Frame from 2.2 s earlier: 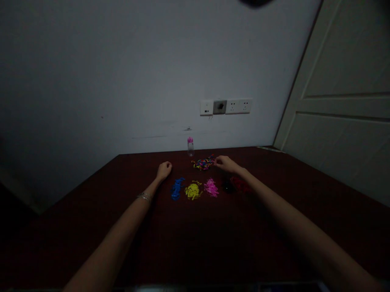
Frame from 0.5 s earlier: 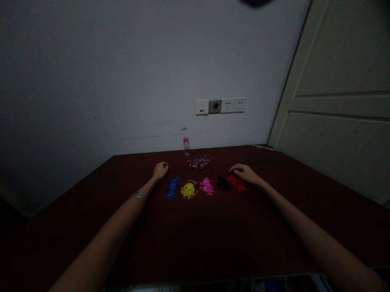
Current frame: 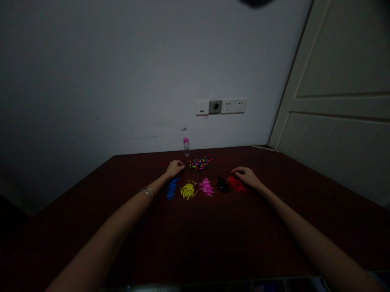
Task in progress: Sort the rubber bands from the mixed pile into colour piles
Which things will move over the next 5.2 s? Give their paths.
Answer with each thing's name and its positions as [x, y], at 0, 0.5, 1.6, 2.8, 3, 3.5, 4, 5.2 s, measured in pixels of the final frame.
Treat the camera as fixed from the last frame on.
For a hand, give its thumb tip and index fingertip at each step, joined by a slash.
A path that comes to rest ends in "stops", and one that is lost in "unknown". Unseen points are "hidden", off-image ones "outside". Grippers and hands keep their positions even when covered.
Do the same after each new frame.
left hand: [184, 166]/[183, 166] [189, 167]/[189, 168] [184, 166]/[184, 166] [174, 165]/[175, 167] [171, 164]/[172, 166] stops
right hand: [236, 174]/[232, 173] [236, 174]/[232, 174] [236, 174]/[233, 175] [237, 173]/[234, 174] [237, 173]/[234, 174] [231, 167]/[227, 165] [207, 165]/[206, 160] unknown

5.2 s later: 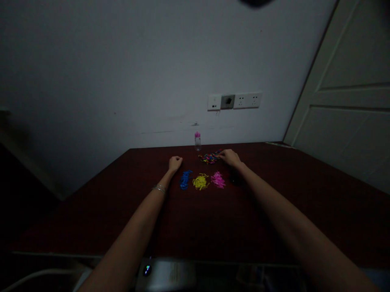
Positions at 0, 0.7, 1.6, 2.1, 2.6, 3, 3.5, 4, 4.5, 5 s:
pink rubber band: hidden [223, 157] [210, 170] hidden hidden hidden hidden hidden hidden hidden
black rubber band: hidden hidden hidden hidden hidden hidden hidden [195, 154] [223, 166] [231, 171]
left hand: [181, 159]/[182, 161] [181, 159]/[182, 161] [182, 159]/[183, 161] [181, 160]/[183, 161] [187, 160]/[187, 161] [196, 158]/[197, 155] [197, 158]/[197, 157] [193, 155]/[195, 156] [220, 165]/[222, 166] [228, 172]/[231, 170]

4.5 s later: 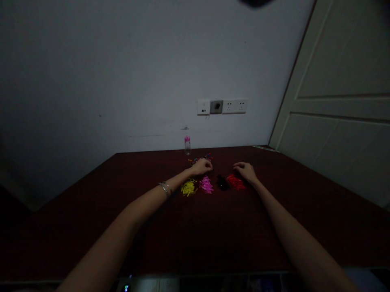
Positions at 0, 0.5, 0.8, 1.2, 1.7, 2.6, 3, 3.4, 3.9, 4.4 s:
black rubber band: [213, 170] [220, 176] hidden hidden hidden hidden hidden hidden hidden hidden
red rubber band: hidden hidden hidden hidden hidden [208, 164] [211, 164] [232, 171] [235, 177] hidden
left hand: [210, 169]/[212, 170] [217, 176]/[220, 174] [212, 169]/[215, 169] [177, 158]/[179, 157] [172, 159]/[173, 159] [171, 161]/[173, 161] [170, 161]/[172, 160] [171, 161]/[173, 161] [171, 161]/[173, 161] [179, 163]/[180, 162]
right hand: [236, 167]/[234, 166] [236, 168]/[233, 167] [236, 168]/[233, 168] [236, 168]/[233, 168] [228, 166]/[224, 165] [208, 166]/[209, 166] [212, 164]/[211, 165] [232, 171]/[232, 172] [237, 176]/[235, 177] [238, 169]/[236, 169]

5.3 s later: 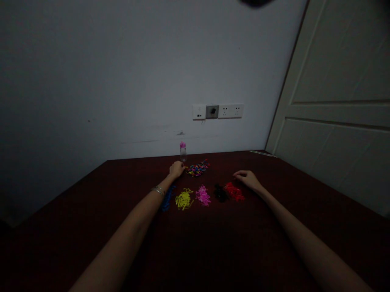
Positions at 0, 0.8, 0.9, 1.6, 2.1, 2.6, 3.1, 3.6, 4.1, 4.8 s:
red rubber band: [186, 169] [214, 177] [224, 185] hidden hidden hidden hidden hidden hidden hidden
left hand: [184, 167]/[184, 168] [212, 177]/[214, 177] [221, 184]/[222, 184] [203, 169]/[206, 168] [165, 164]/[166, 165] [167, 166]/[168, 168] [163, 165]/[164, 166] stops
right hand: [236, 176]/[234, 177] [237, 176]/[234, 176] [237, 176]/[234, 176] [237, 176]/[234, 176] [237, 176]/[234, 176] [229, 172]/[227, 171] [212, 167]/[212, 166] [211, 166]/[212, 167] [212, 165]/[211, 165] [211, 173]/[211, 174]

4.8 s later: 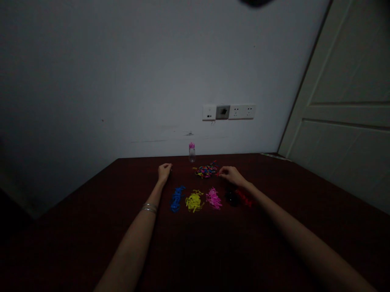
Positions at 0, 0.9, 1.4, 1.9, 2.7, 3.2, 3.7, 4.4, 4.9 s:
red rubber band: [218, 175] [211, 171] [211, 171] [216, 168] [219, 166] [243, 187] hidden hidden hidden
left hand: [171, 164]/[173, 166] [208, 170]/[206, 175] [212, 174]/[209, 178] [205, 173]/[204, 174] [178, 164]/[179, 165] [179, 165]/[179, 166] [188, 167]/[188, 168] [208, 179]/[207, 179] [208, 175]/[208, 177]
right hand: [220, 175]/[219, 175] [213, 171]/[213, 172] [212, 171]/[211, 172] [217, 166]/[218, 167] [220, 165]/[220, 167] [244, 186]/[244, 186] [248, 181]/[247, 181] stops

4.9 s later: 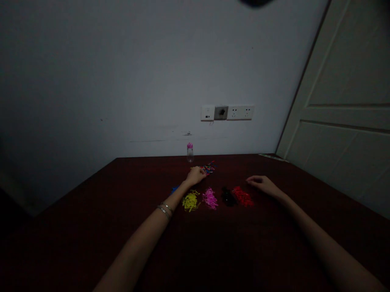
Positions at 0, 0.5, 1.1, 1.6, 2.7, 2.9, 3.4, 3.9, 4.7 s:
red rubber band: [205, 175] [203, 168] [240, 192] hidden hidden hidden hidden hidden hidden
left hand: [206, 175]/[206, 177] [204, 166]/[204, 168] [237, 190]/[240, 191] [200, 169]/[202, 168] [178, 171]/[181, 169] stops
right hand: [247, 182]/[246, 183] [248, 182]/[247, 183] [248, 183]/[246, 183] [248, 182]/[246, 183] [223, 165]/[220, 164] [218, 162]/[215, 161] [215, 163]/[213, 162] [214, 162]/[213, 163] [216, 159]/[216, 155]

